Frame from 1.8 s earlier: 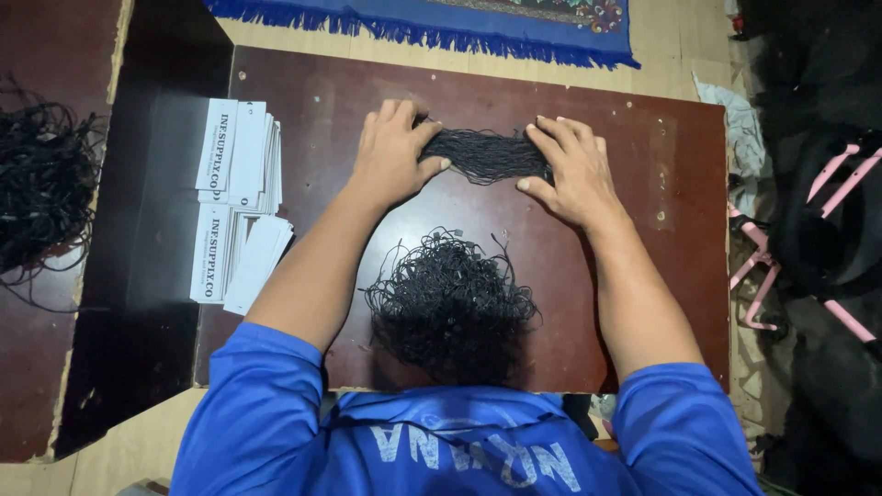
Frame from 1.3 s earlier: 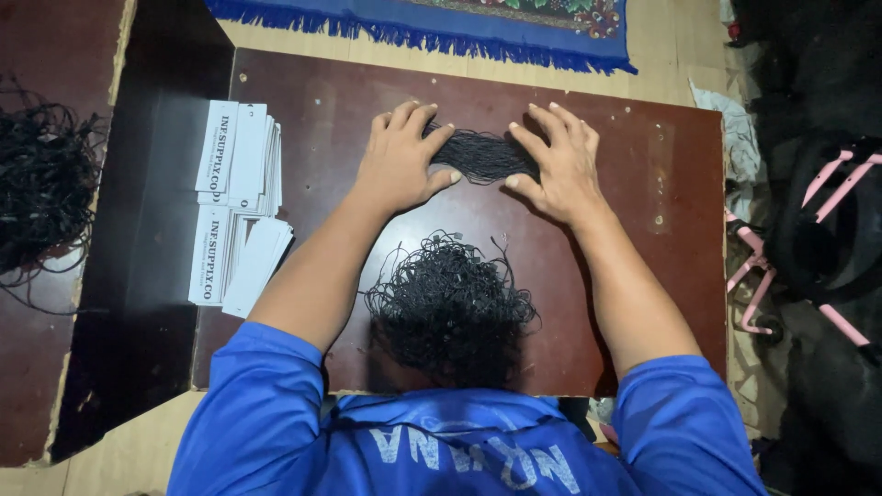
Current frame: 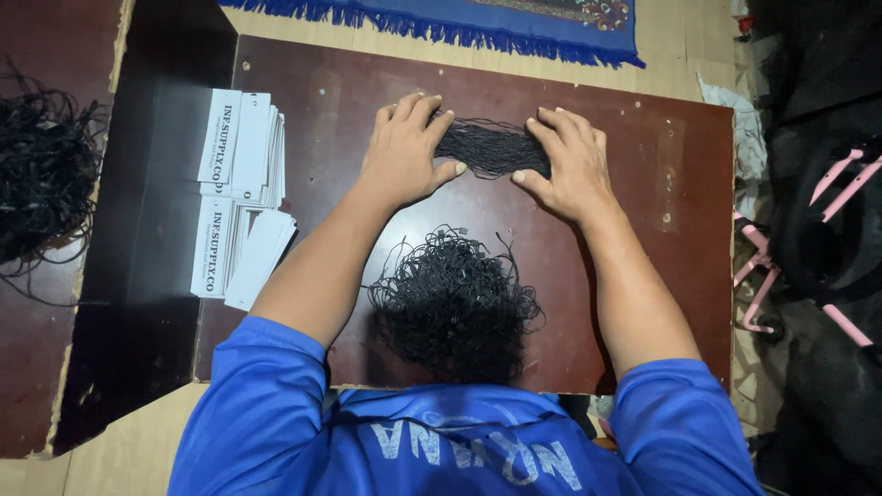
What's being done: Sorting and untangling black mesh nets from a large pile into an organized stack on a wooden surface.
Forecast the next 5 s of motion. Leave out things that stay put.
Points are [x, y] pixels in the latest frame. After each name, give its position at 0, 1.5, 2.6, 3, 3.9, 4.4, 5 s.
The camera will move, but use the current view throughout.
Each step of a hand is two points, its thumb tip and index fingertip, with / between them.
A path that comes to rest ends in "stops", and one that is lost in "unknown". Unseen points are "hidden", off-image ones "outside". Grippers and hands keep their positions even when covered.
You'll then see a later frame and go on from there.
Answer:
left hand: [461, 169]/[450, 119] [483, 158]/[469, 110] [445, 198]/[449, 194] [436, 188]/[442, 179] [469, 219]/[460, 181] [447, 198]/[456, 198] [456, 206]/[464, 202]
right hand: [513, 177]/[530, 125] [519, 173]/[535, 121] [466, 232]/[472, 229] [469, 234]/[477, 231] [513, 207]/[521, 186] [472, 238]/[471, 229] [475, 234]/[482, 231]

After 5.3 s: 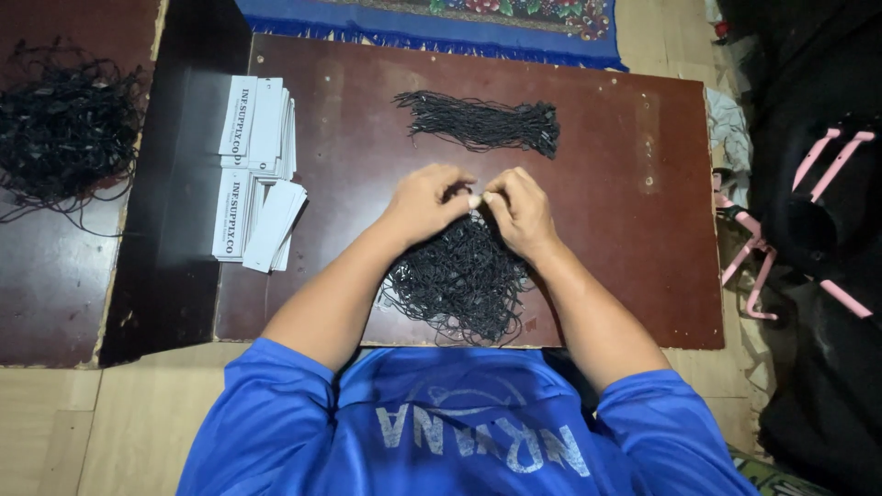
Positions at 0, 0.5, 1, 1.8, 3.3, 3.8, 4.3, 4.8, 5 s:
thin black string: [477, 201] [499, 188] [499, 193] [496, 182] [473, 156] [486, 160] [493, 162] stops
left hand: [471, 200]/[473, 185] [465, 210]/[468, 214] [473, 212]/[473, 212] [464, 194]/[463, 195] [416, 155]/[404, 156] [438, 166]/[427, 169] [470, 196]/[459, 190] [466, 192]/[458, 161] [465, 190]/[463, 164]
right hand: [487, 192]/[488, 193] [532, 168]/[524, 160] [527, 179]/[522, 160] [543, 169]/[538, 163] [535, 168]/[528, 159] [543, 176]/[540, 172] [554, 179]/[546, 175] [543, 177]/[538, 160] [535, 173]/[530, 161]

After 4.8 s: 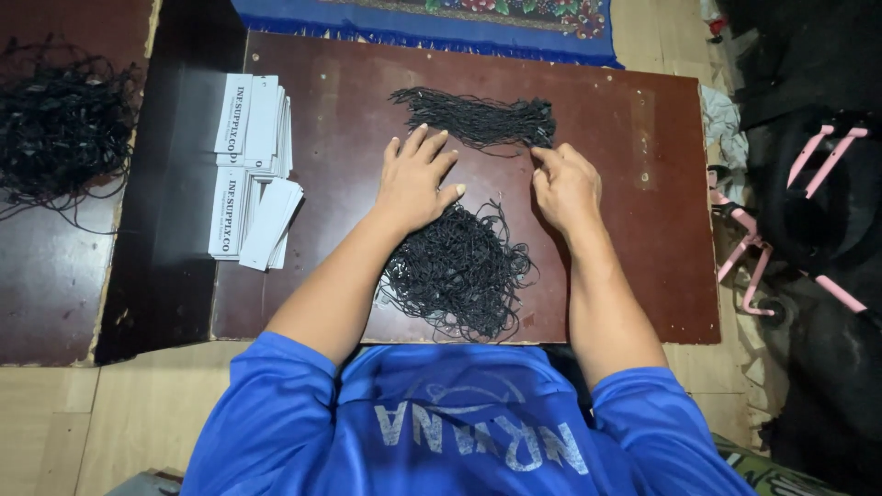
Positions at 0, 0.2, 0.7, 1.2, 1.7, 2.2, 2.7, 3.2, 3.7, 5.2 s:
left hand: [462, 189]/[454, 157] [461, 187]/[459, 161] [458, 187]/[456, 159] [457, 185]/[455, 160] [475, 199]/[469, 162] [451, 172]/[454, 155] [487, 216]/[488, 192] [480, 215]/[476, 203] [477, 208]/[478, 205] [476, 206]/[478, 203]
right hand: [539, 173]/[534, 156] [531, 169]/[526, 157] [532, 170]/[524, 154] [529, 172]/[527, 157] [506, 180]/[504, 159] [499, 200]/[498, 197] [490, 207]/[503, 202] [483, 204]/[481, 199] stops

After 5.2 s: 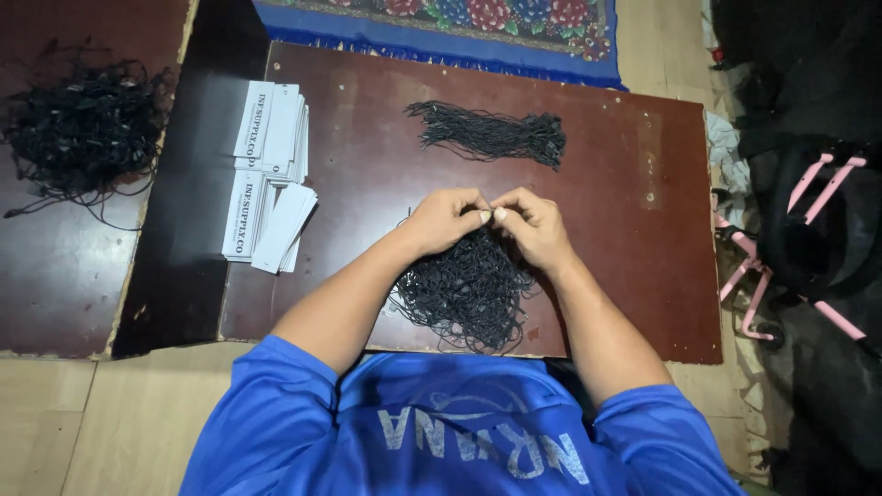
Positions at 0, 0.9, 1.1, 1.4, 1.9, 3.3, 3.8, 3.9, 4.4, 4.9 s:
thin black string: [492, 214] [489, 215] [488, 215] [487, 218] [495, 210] [497, 173] [473, 179] [474, 179] [475, 179] [487, 172]
left hand: [487, 218]/[489, 216] [484, 216]/[487, 216] [484, 212]/[486, 213] [484, 211]/[486, 216] [482, 212]/[482, 216] [438, 167]/[431, 168] [414, 159]/[418, 152] [413, 166]/[415, 163] [420, 173]/[421, 177] [422, 169]/[420, 177]
right hand: [499, 212]/[493, 209] [493, 213]/[491, 215] [493, 209]/[499, 202] [484, 220]/[493, 216] [512, 198]/[513, 201] [561, 174]/[562, 170] [552, 178]/[548, 169] [535, 184]/[524, 174] [525, 190]/[525, 179] [550, 180]/[562, 180]

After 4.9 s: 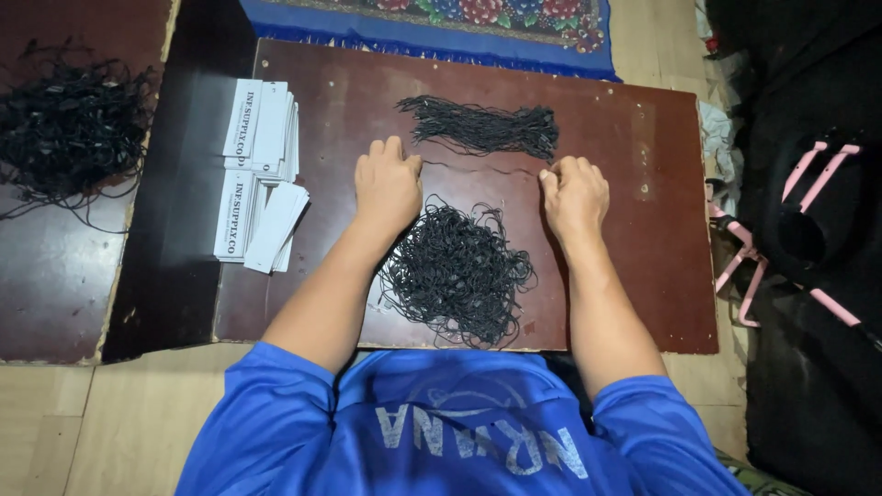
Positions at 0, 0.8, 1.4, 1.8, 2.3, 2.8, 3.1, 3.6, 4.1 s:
thin black string: hidden hidden hidden hidden hidden hidden [477, 207] [497, 207] [491, 211]
left hand: [415, 166]/[413, 175] [419, 170]/[417, 176] [429, 179]/[428, 151] [473, 204]/[472, 179] [452, 179]/[459, 164] [466, 206]/[468, 199] [469, 204]/[468, 196] [486, 222]/[493, 216] [488, 222]/[500, 198]
right hand: [545, 175]/[556, 174] [523, 184]/[529, 172] [532, 181]/[541, 160] [504, 196]/[507, 181] [510, 190]/[507, 173] [477, 220]/[492, 219] [490, 204]/[490, 206] [510, 196]/[502, 185] [496, 202]/[492, 199]

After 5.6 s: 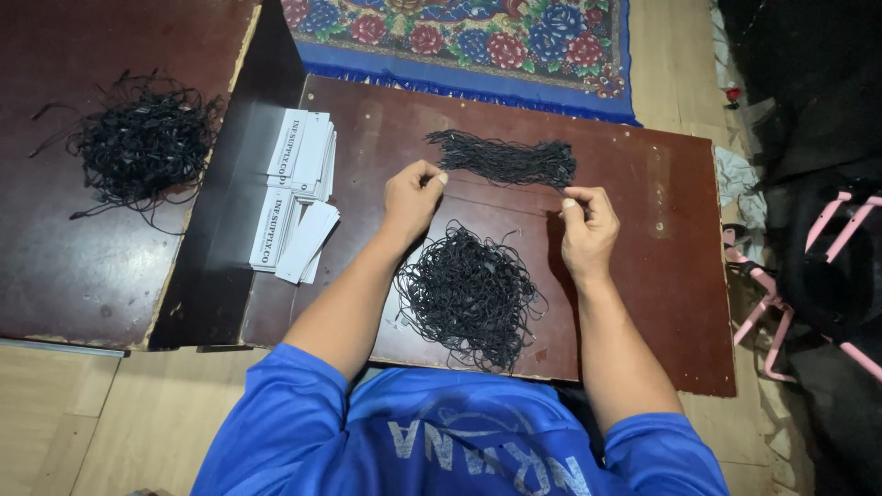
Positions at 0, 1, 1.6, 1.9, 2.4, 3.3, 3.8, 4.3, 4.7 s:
left hand: [441, 180]/[442, 178] [443, 189]/[432, 189] [431, 192]/[430, 194] [432, 198]/[432, 197] [430, 191]/[437, 188] [452, 202]/[442, 170] [484, 228]/[482, 196] [488, 226]/[481, 187] [487, 215]/[479, 185]
right hand: [570, 200]/[567, 193] [554, 211]/[553, 206] [567, 213]/[558, 209] [563, 215]/[554, 210] [566, 213]/[558, 206] [560, 213]/[561, 199] [539, 218]/[536, 207] [526, 219]/[527, 199] [526, 220]/[527, 200]

